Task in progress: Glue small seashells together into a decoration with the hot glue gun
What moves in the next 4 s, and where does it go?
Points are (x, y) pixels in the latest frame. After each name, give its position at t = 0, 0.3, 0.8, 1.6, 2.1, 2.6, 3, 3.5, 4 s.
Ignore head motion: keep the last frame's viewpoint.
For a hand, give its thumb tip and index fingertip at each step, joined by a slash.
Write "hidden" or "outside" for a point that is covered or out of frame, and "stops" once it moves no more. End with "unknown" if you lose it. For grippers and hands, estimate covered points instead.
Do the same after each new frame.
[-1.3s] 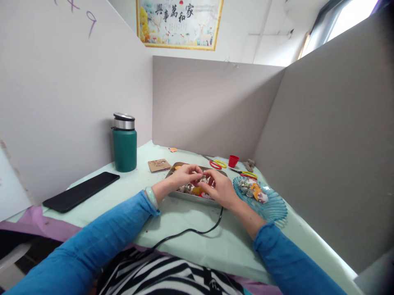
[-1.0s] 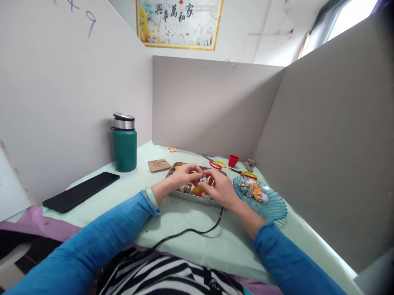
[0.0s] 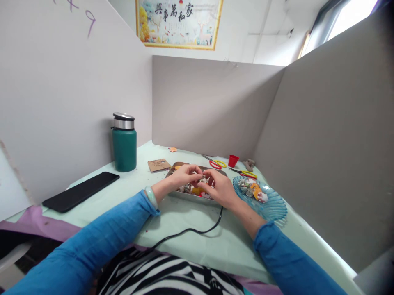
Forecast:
right hand: (200, 184)/(203, 176) (199, 184)/(203, 176) (200, 184)/(202, 176) (200, 184)/(202, 177) (200, 184)/(203, 176) (199, 184)/(206, 181) (201, 185)/(207, 187) stops

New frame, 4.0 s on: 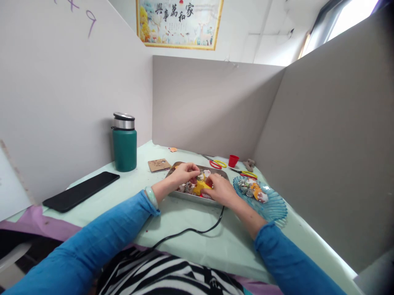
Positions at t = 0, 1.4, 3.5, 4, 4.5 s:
yellow hot glue gun: (201, 187) (223, 165) (210, 171) stops
small gray seashell cluster: (201, 175) (197, 169) (192, 166) stops
left hand: (202, 173)/(199, 173) (196, 165)/(193, 167) (193, 163)/(189, 164) stops
right hand: (203, 190)/(208, 185) (219, 163)/(215, 166) (204, 179)/(208, 187) (204, 179)/(208, 186) (205, 179)/(207, 182)

